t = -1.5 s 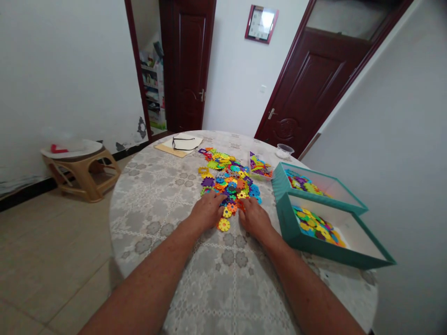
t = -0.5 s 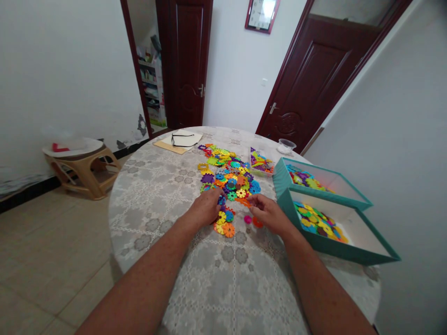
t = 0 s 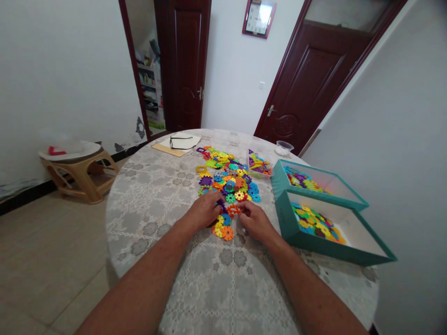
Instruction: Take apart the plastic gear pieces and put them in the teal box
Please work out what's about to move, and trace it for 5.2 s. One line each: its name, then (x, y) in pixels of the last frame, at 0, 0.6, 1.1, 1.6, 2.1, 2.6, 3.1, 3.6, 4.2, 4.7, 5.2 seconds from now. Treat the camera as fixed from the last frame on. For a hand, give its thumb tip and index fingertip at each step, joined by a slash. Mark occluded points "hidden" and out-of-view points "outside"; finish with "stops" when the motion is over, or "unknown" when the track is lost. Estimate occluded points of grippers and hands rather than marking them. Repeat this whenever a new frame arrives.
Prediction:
orange gear ring: hidden hidden hidden hidden hidden (227, 207) (233, 204) (243, 201) (240, 204) (247, 204) (249, 203)
left hand: (218, 207)/(223, 205) (223, 201)/(225, 199) (224, 202)/(226, 202) (206, 197)/(210, 195) (201, 197)/(204, 191) (218, 202)/(220, 203) (224, 199)/(223, 203) (216, 205)/(219, 200) (219, 192)/(220, 198) (226, 211)/(226, 206) (226, 222)/(228, 216)
right hand: (240, 216)/(234, 210) (239, 208)/(235, 204) (235, 216)/(230, 208) (262, 166)/(261, 158) (223, 196)/(216, 194) (234, 205)/(230, 205) (238, 201)/(237, 202) (246, 200)/(246, 200) (237, 202)/(238, 203) (244, 201)/(245, 201) (244, 202)/(246, 200)

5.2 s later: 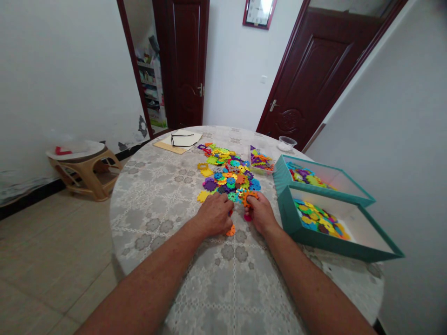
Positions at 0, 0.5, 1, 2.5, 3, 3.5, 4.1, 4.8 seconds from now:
orange gear ring: (251, 199) (251, 199) (251, 199) (246, 200) (289, 173) hidden hidden hidden
red toothed triangle piece: (205, 209) (205, 209) (205, 209) (205, 209) (205, 209) (205, 209) (231, 218) (245, 217)
yellow toothed gear: (203, 196) (203, 196) (203, 196) (203, 196) (203, 196) (203, 200) (217, 204) (221, 195)
green snowflake disc: hidden (223, 216) hidden (215, 229) stops
left hand: (228, 218)/(230, 212) (218, 205)/(229, 201) (216, 220)/(229, 214) (236, 196)/(235, 198) (195, 188)/(197, 185) (204, 210)/(211, 199) (217, 212)/(221, 200) (221, 201)/(220, 196)
right hand: (246, 198)/(248, 196) (247, 198)/(249, 196) (246, 198)/(249, 196) (243, 200)/(242, 195) (287, 174)/(284, 171) unknown

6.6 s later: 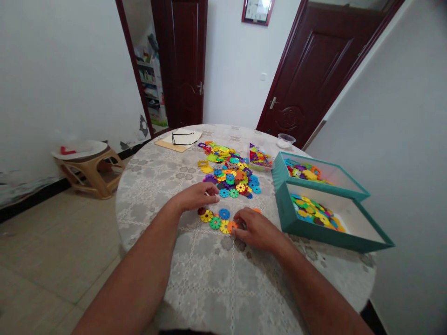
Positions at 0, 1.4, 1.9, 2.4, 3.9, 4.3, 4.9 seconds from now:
small pink disc: hidden (247, 211) hidden hidden (247, 211) (246, 212) (237, 224)
dark orange snowflake disc: (256, 210) (253, 211) (240, 213) (241, 216) (304, 204) stops
blue snowflake disc: (224, 214) hidden (234, 209) hidden hidden hidden hidden
green snowflake disc: (215, 222) (232, 209) (230, 209) hidden (225, 202) (228, 199) (227, 195)
yellow snowflake disc: (224, 226) (239, 212) hidden hidden (228, 205) (232, 202) (230, 199)
left hand: (221, 199)/(218, 196) (233, 216)/(231, 207) (231, 217)/(233, 208) (237, 211)/(240, 209) (225, 205)/(233, 193) (229, 201)/(232, 189) (229, 196)/(230, 186)
right hand: (235, 230)/(235, 224) (258, 216)/(253, 205) (245, 220)/(239, 209) (243, 218)/(240, 214) (248, 211)/(248, 209) (246, 216)/(244, 214) (233, 229)/(230, 225)

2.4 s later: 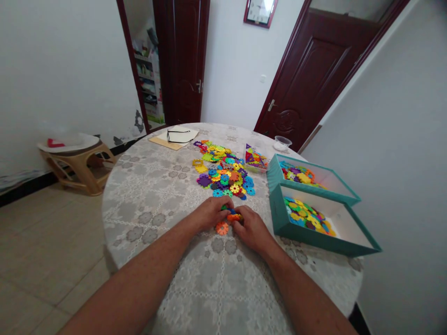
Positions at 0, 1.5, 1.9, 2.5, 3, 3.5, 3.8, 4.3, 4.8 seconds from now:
light orange snowflake disc: (222, 228) (222, 228) (222, 228) (222, 228) (225, 228) (229, 226) (235, 218) stops
small pink disc: hidden (240, 213) (239, 215) (228, 226) (230, 233) (232, 240) (232, 240) (238, 216) (236, 217)
dark orange snowflake disc: (234, 218) (297, 208) stops
left hand: (229, 213)/(233, 211) (217, 207)/(226, 194) (221, 203)/(226, 191) (222, 198)/(223, 187) stops
right hand: (236, 221)/(233, 216) (241, 213)/(241, 212) (239, 218)/(237, 216) (224, 232)/(222, 227) (224, 233)/(220, 224) (231, 229)/(224, 218) (240, 209)/(238, 205) (239, 220)/(239, 214) (237, 221)/(236, 217)

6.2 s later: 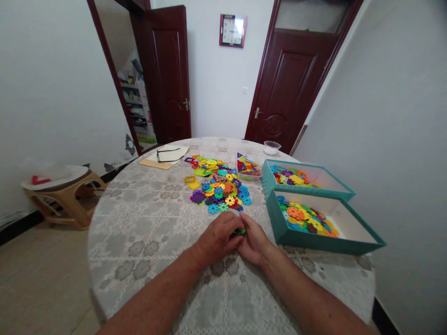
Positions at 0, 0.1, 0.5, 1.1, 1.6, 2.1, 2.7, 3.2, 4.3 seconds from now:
purple toothed gear: (198, 196) (198, 196) (198, 196) (198, 196) (198, 196) hidden hidden (191, 209) (183, 235)
left hand: (242, 237)/(244, 236) (243, 235)/(243, 234) (221, 208)/(220, 210) (217, 207)/(217, 210) (202, 197)/(198, 185) (206, 186)/(195, 179) (226, 183)/(217, 175) (234, 199)/(229, 190) (223, 217)/(226, 207)
right hand: (237, 213)/(233, 221) (236, 213)/(233, 220) (242, 212)/(240, 219) (304, 198)/(302, 188) (234, 233)/(227, 221) (238, 230)/(231, 220) (241, 226)/(235, 214) (239, 224)/(238, 208) (251, 214)/(245, 209)

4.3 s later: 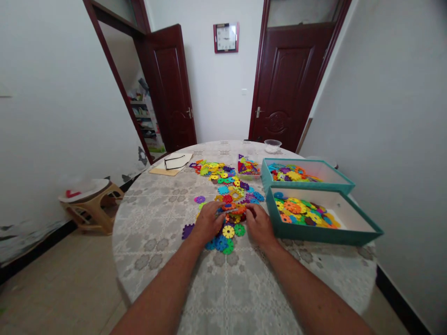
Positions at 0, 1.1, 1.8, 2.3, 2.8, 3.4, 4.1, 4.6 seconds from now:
orange toothed gear: (230, 207) (228, 210) (212, 201) (197, 196) (196, 197) (199, 198) (219, 205) hidden
left hand: (224, 215)/(227, 205) (224, 211)/(226, 198) (209, 199)/(208, 193) (197, 197)/(193, 190) (194, 198)/(191, 191) (198, 199)/(195, 192) (222, 208)/(223, 201) (211, 198)/(211, 201)
right hand: (249, 211)/(244, 207) (243, 213)/(241, 211) (243, 213)/(240, 212) (238, 218)/(236, 220) (242, 184)/(240, 179) (212, 229)/(210, 219) (231, 203)/(229, 206) (248, 193)/(249, 194)

